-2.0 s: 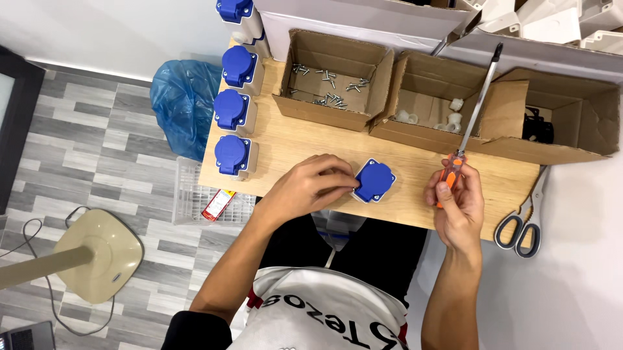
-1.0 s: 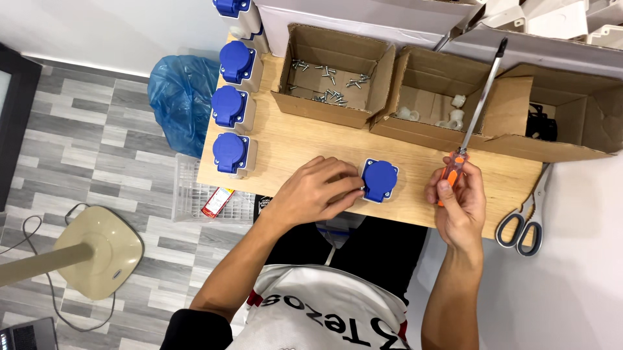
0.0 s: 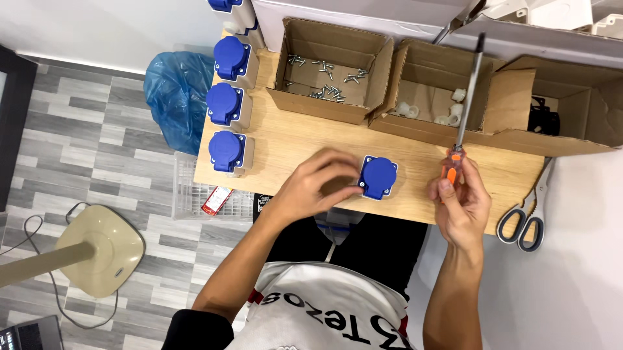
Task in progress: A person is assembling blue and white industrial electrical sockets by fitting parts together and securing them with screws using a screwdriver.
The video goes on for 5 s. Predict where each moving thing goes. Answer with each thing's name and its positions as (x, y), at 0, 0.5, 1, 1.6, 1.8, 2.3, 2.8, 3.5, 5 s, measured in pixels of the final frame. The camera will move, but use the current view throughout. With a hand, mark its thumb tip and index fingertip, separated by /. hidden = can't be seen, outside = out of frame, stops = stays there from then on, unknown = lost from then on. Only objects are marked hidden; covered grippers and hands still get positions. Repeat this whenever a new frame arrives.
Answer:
blue and white industrial socket: (378, 177) (387, 175) stops
orange-handled screwdriver: (460, 134) (481, 217) (519, 240) (509, 231) (509, 231) (462, 204) (470, 184) (477, 189) (483, 188)
left hand: (362, 189)/(361, 176) (380, 194)/(385, 179) (395, 197)/(383, 184) (395, 196)/(382, 183) (396, 196)/(383, 183) (397, 193)/(384, 181) stops
right hand: (443, 181)/(455, 152) (525, 248)/(577, 236) (614, 303)/(608, 268) (579, 276)/(584, 252) (580, 274)/(571, 253) (457, 222)/(473, 191) (443, 188)/(499, 154) (447, 185)/(503, 169) (473, 190)/(532, 150)

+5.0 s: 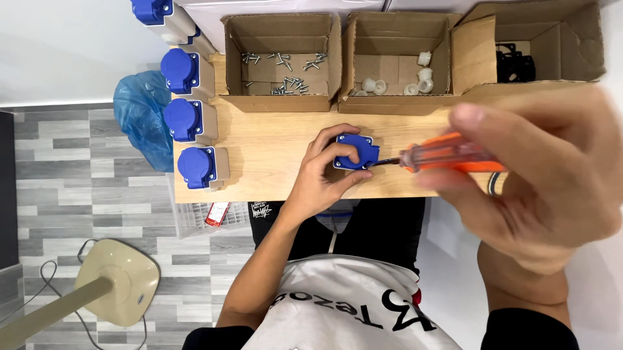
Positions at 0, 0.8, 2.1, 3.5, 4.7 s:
orange-handled screwdriver: (428, 157) (422, 157) (425, 157) (425, 168) (477, 142)
left hand: (371, 174)/(357, 163) (371, 173)/(357, 162) (370, 174)/(356, 163) (371, 174)/(357, 163) (363, 173)/(368, 151)
right hand: (420, 161)/(468, 106) (411, 167)/(462, 105) (440, 170)/(479, 102) (417, 172)/(453, 128) (472, 147)/(490, 99)

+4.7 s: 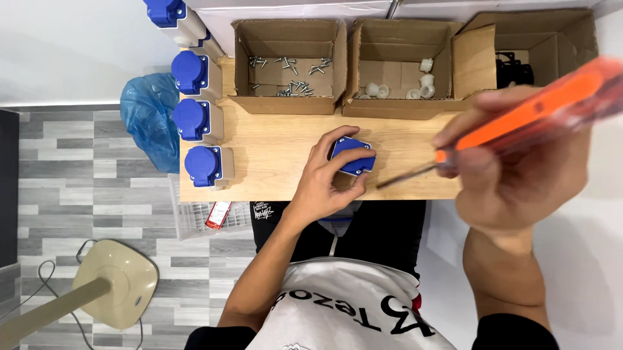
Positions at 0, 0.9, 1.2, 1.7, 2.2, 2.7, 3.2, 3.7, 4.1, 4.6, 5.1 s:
blue and white industrial socket: (352, 157) (343, 157) (314, 154) (308, 156) (305, 157) (305, 155) (302, 153) (300, 154) (295, 148) (301, 150) (302, 155)
orange-handled screwdriver: (477, 142) (431, 171) (415, 170) (398, 156) (392, 147) (395, 150) stops
small white plastic cable gland: hidden hidden hidden hidden hidden hidden hidden (412, 53) (353, 156) (333, 158) (330, 165)
left hand: (365, 175)/(371, 153) (350, 177)/(344, 141) (330, 168)/(308, 129) (324, 175)/(302, 131) (321, 176)/(301, 132) (321, 176)/(299, 133) (320, 175)/(298, 132) (315, 171)/(293, 128) (288, 144)/(290, 115) (313, 154)/(301, 114) (313, 156)/(301, 119)
right hand: (473, 145)/(490, 101) (431, 138)/(412, 137) (402, 145)/(391, 144) (354, 160)/(356, 134) (354, 163)/(357, 134) (369, 76)/(365, 56) (368, 92)/(372, 77) (405, 72)/(393, 58) (345, 162)/(352, 149) (329, 168)/(336, 152) (327, 175)/(328, 160)

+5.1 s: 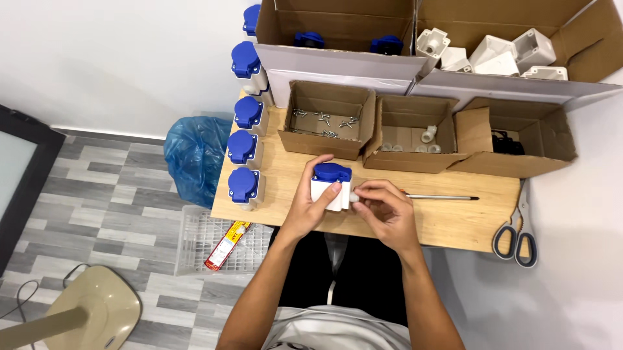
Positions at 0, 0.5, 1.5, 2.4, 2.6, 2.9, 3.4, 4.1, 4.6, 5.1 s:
blue and white industrial socket: (331, 186) (332, 188) (334, 188) (338, 191) (343, 197) (333, 189) (338, 205) (208, 99) (232, 105) (231, 105)
left hand: (342, 186)/(334, 157) (344, 191)/(335, 162) (345, 187)/(339, 162) (349, 195)/(341, 166) (355, 207)/(344, 170) (343, 188)/(336, 164) (356, 232)/(324, 179) (233, 112)/(193, 87) (241, 108)/(208, 102) (250, 113)/(208, 105)
right hand: (351, 204)/(354, 191) (350, 204)/(351, 197) (359, 197)/(354, 190) (359, 194)/(357, 209) (368, 190)/(366, 219) (353, 199)/(352, 192) (371, 195)/(371, 224) (359, 198)/(359, 225) stops

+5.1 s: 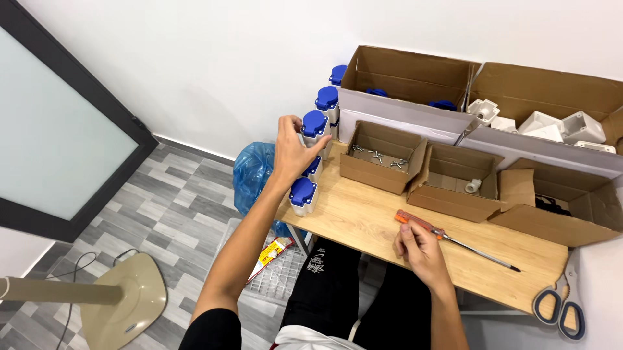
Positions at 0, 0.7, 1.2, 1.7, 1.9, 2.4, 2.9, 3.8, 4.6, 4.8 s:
blue socket cover with black terminal core: hidden hidden hidden hidden hidden (449, 71) (382, 197) (382, 207) (376, 208) (374, 209)
black rubber gasket: hidden hidden hidden hidden hidden hidden hidden hidden (548, 191) (593, 163)
left hand: (328, 138)/(300, 126) (431, 90)/(416, 72) (414, 113)/(416, 103) (403, 116)/(405, 115) (401, 115)/(401, 116) (442, 96)/(427, 78) (396, 214)/(392, 179) (392, 223)/(391, 191) (383, 225)/(385, 196) (383, 222)/(381, 197)
right hand: (402, 224)/(398, 247) (393, 231)/(403, 246) (390, 225)/(402, 241) (391, 224)/(403, 240) (392, 222)/(403, 239) (394, 224)/(404, 240) (394, 222)/(398, 237) (537, 197)/(537, 184) (551, 192)/(548, 189) (588, 173)/(597, 176)

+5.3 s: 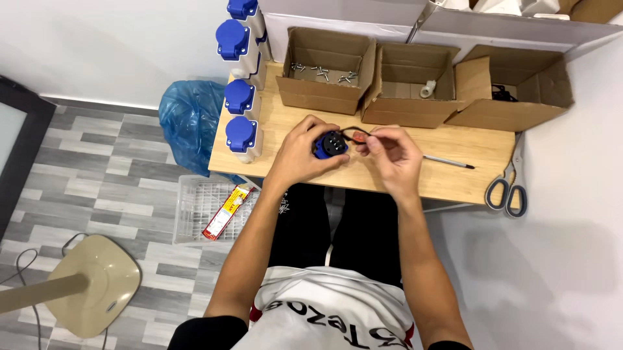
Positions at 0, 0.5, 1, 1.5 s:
black rubber gasket: (355, 135) (342, 149) stops
left hand: (345, 160)/(338, 127) (351, 173)/(341, 132) (340, 176)/(332, 134) (343, 175)/(331, 136)
right hand: (372, 137)/(373, 132) (359, 143)/(359, 135) (349, 146)/(349, 142) (349, 155)/(347, 151)

